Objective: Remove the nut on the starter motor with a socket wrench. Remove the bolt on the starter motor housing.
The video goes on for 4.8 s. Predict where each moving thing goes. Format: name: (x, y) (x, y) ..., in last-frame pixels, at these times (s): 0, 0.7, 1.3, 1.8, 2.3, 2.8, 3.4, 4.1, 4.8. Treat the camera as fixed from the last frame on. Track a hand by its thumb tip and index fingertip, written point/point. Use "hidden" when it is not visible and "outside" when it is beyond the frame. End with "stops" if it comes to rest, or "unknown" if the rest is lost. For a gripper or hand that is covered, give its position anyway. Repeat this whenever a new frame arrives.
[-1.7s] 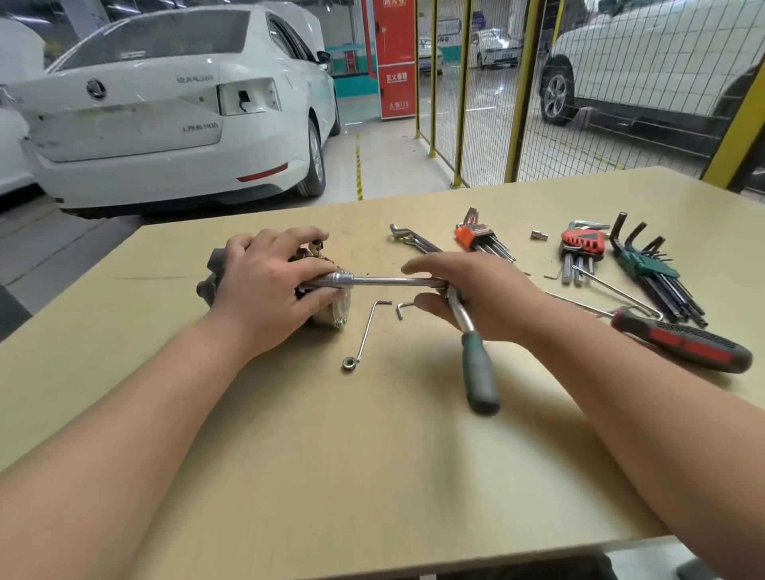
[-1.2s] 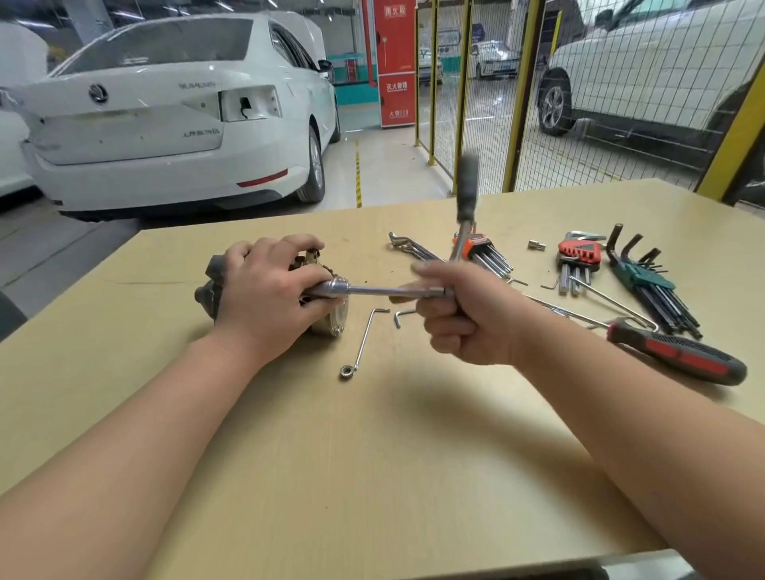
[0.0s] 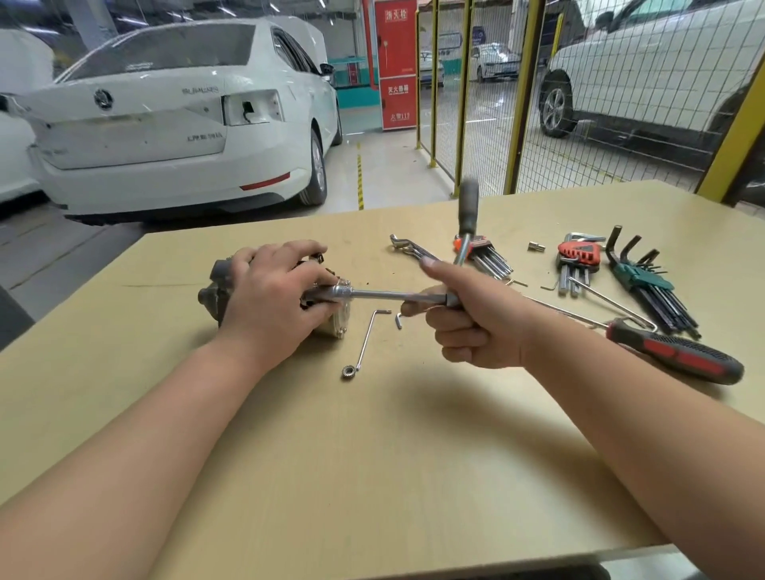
ratchet wrench with extension bar: (457, 275) (452, 276) (490, 280) (498, 271) (498, 291) (497, 291) (502, 283) (568, 251) (607, 234)
starter motor: (277, 299) (277, 299) (277, 299) (277, 299) (274, 301) (232, 355) (292, 326) (299, 326) (299, 326)
long chrome socket: (332, 293) (333, 289) (393, 345) (406, 339) (405, 335) (403, 338) (411, 331) (507, 457) (497, 350)
small hex nut: hidden hidden hidden (352, 365) (369, 371) stops
left hand: (337, 299)/(328, 284) (335, 301)/(317, 295) (321, 321)/(313, 292) (367, 364)/(361, 346) (304, 286)/(284, 245) (263, 245)/(229, 270) (306, 207)/(271, 251) (496, 438)/(481, 439) (522, 319)/(505, 297)
right hand: (414, 268)/(407, 315) (407, 285)/(404, 301) (466, 277)/(460, 305) (477, 249)/(467, 287) (484, 275)/(485, 300) (481, 278)/(480, 305) (495, 274)/(489, 291) (550, 251)/(556, 259) (591, 230)/(573, 245)

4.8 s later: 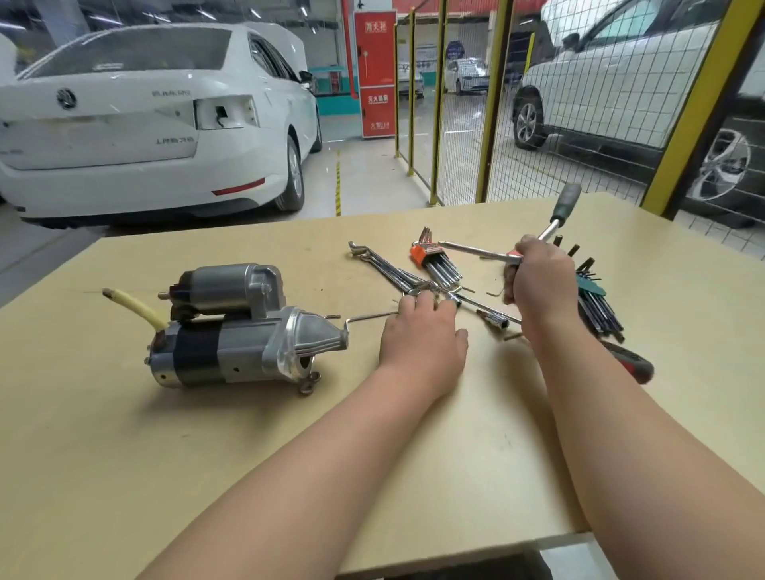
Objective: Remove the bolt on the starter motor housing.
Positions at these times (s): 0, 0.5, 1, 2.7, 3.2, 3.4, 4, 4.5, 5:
ratchet wrench with extension bar: (538, 244) (580, 230) (624, 239) (463, 263) (522, 241) (493, 252) (523, 247) (484, 264) (479, 267)
long chrome socket: (426, 360) (434, 303) stops
small chrome socket: hidden hidden hidden hidden hidden hidden (431, 256) (382, 308) (375, 303)
left hand: (461, 324)/(448, 303) (504, 315)/(500, 301) (519, 329)/(519, 311) (448, 314)/(447, 291) (388, 301)/(407, 277) (389, 302)/(404, 290) (435, 263)/(429, 262) (382, 316)/(384, 304) (380, 314)/(378, 310)
right hand: (524, 240)/(509, 253) (567, 219)/(564, 233) (612, 224)/(602, 239) (446, 259)/(447, 268) (506, 232)/(497, 243) (478, 245)/(473, 253) (505, 238)/(495, 255) (475, 267)/(471, 271) (472, 267)/(464, 272)

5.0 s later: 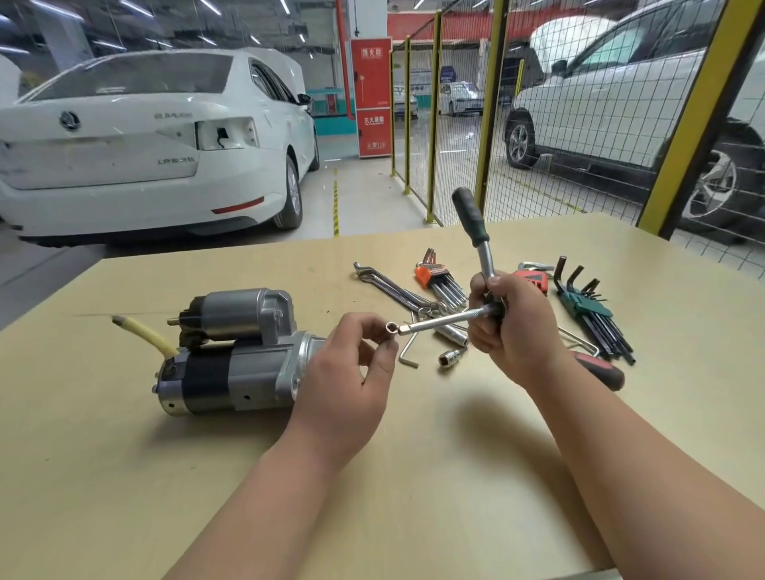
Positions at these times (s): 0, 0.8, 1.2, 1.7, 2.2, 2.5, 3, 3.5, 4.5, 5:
ratchet wrench with extension bar: (491, 289) (491, 292) (480, 305) (418, 286) (404, 273) (401, 273) (402, 285) (403, 284) (406, 281) (408, 299)
small chrome socket: (391, 328) (397, 345) (407, 351) (304, 305) (300, 313) (297, 311) (294, 317) (294, 315) (306, 313) (307, 315)
left hand: (395, 339)/(395, 335) (396, 347)/(398, 336) (411, 355)/(412, 343) (248, 268)/(252, 299) (241, 270)/(253, 296) (243, 267)/(252, 296) (274, 271)/(271, 294) (286, 284)/(283, 288) (311, 310)/(305, 315) (311, 313)/(303, 318)
right hand: (484, 290)/(477, 295) (487, 294)/(478, 300) (472, 300)/(467, 309) (406, 282)/(398, 296) (397, 266)/(388, 289) (392, 264)/(388, 291) (383, 271)/(397, 299) (385, 267)/(393, 297) (379, 272)/(390, 305) (385, 274)/(400, 302)

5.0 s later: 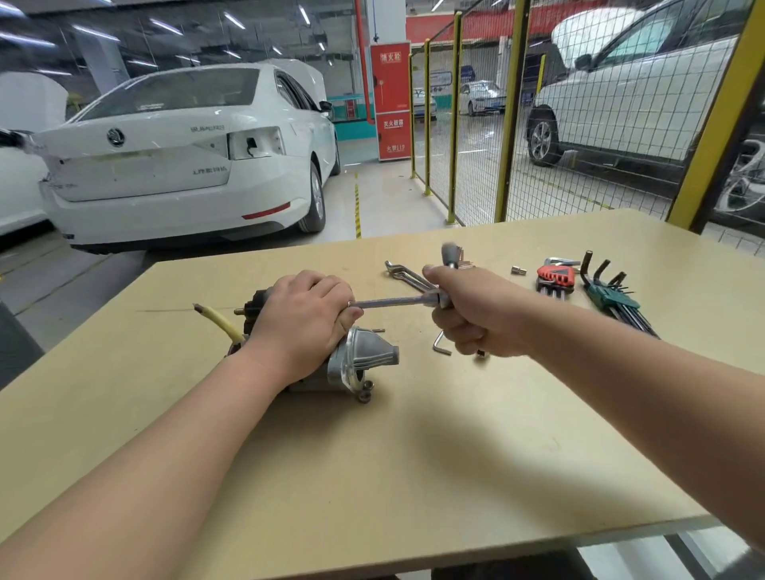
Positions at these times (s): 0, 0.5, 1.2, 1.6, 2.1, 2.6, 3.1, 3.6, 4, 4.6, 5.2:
ratchet wrench with extension bar: (445, 291) (450, 284) (446, 277) (447, 276) (447, 273) (435, 304) (448, 312) (440, 322) (446, 287) (448, 287) (445, 307)
small chrome socket: (354, 306) (355, 307) hidden hidden (354, 303) hidden hidden hidden hidden (343, 311) (338, 308)
left hand: (358, 303)/(347, 309) (360, 306)/(346, 308) (361, 303)/(346, 308) (363, 304)/(349, 306) (363, 305)/(348, 308) (371, 313)/(351, 305) (376, 315)/(349, 314) (376, 314)/(346, 312) (372, 297)/(349, 310) (366, 317)/(352, 309) (345, 326)/(339, 297)
right hand: (423, 268)/(437, 293) (416, 290)/(438, 313) (420, 267)/(428, 304) (417, 268)/(424, 304) (415, 260)/(419, 300) (408, 300)/(414, 301) (400, 301)/(409, 298) (400, 311)/(406, 305) (410, 274)/(400, 307) (407, 285)/(409, 313) (408, 309)/(416, 310)

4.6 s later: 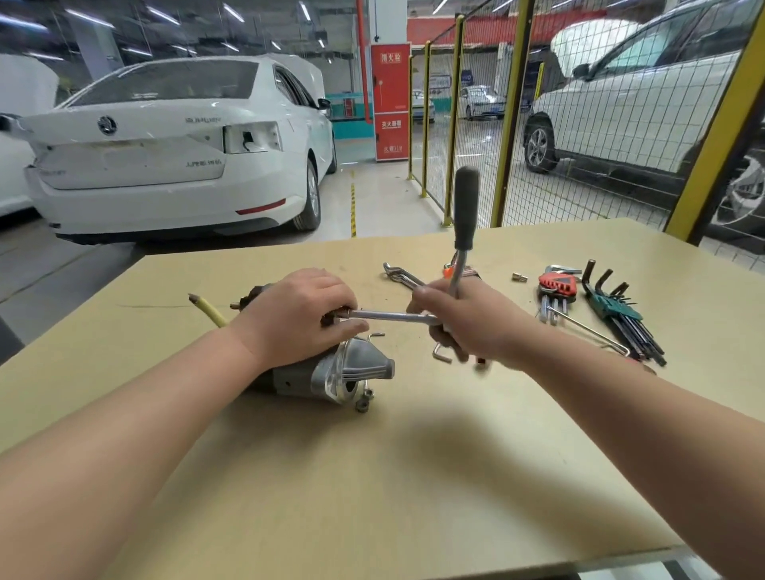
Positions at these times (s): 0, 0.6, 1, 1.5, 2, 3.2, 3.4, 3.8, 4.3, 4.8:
ratchet wrench with extension bar: (453, 293) (450, 314) (447, 291) (444, 282) (448, 291) (447, 287) (443, 350) (448, 302) (447, 290) (444, 281)
left hand: (367, 322)/(352, 313) (344, 330)/(338, 300) (337, 310)/(340, 308) (339, 310)/(340, 309) (340, 311)/(340, 311) (339, 313)/(339, 309) (341, 312)/(339, 309) (340, 312)/(340, 307) (340, 310)/(339, 305) (343, 316)/(342, 300)
right hand: (411, 290)/(412, 319) (411, 315)/(418, 316) (412, 275)/(406, 315) (404, 276)/(401, 309) (402, 296)/(402, 320) (411, 271)/(396, 312) (408, 321)/(404, 310) (406, 301)/(405, 326) (409, 279)/(401, 304) (408, 285)/(397, 300)

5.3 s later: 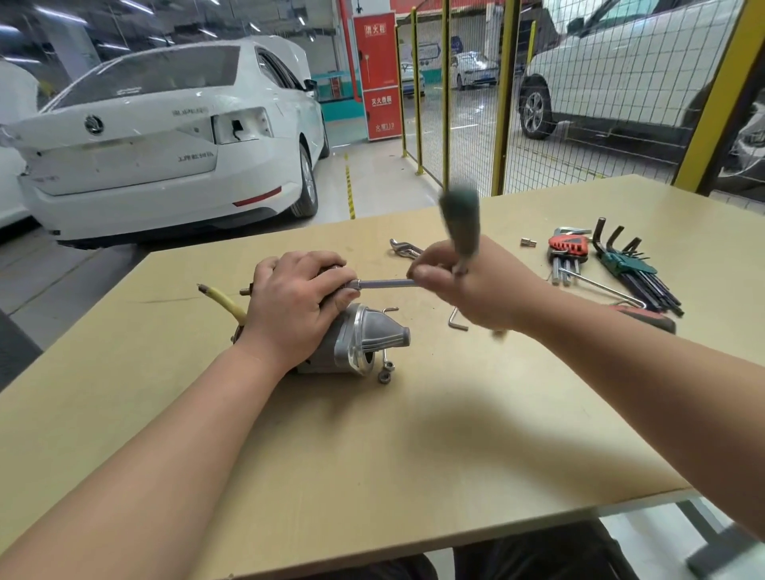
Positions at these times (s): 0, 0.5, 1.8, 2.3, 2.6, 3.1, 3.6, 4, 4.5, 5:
ratchet wrench with extension bar: (458, 269) (461, 272) (467, 293) (462, 276) (459, 312) (465, 280) (464, 275) (463, 268) (462, 256) (461, 252)
right hand: (412, 267)/(410, 279) (437, 246)/(407, 291) (423, 289)/(418, 282) (424, 260)/(425, 285) (434, 307)/(413, 277) (426, 288)/(423, 291) (426, 267)/(422, 298) (428, 252)/(411, 294) (423, 248)/(411, 289) (416, 251)/(411, 282)

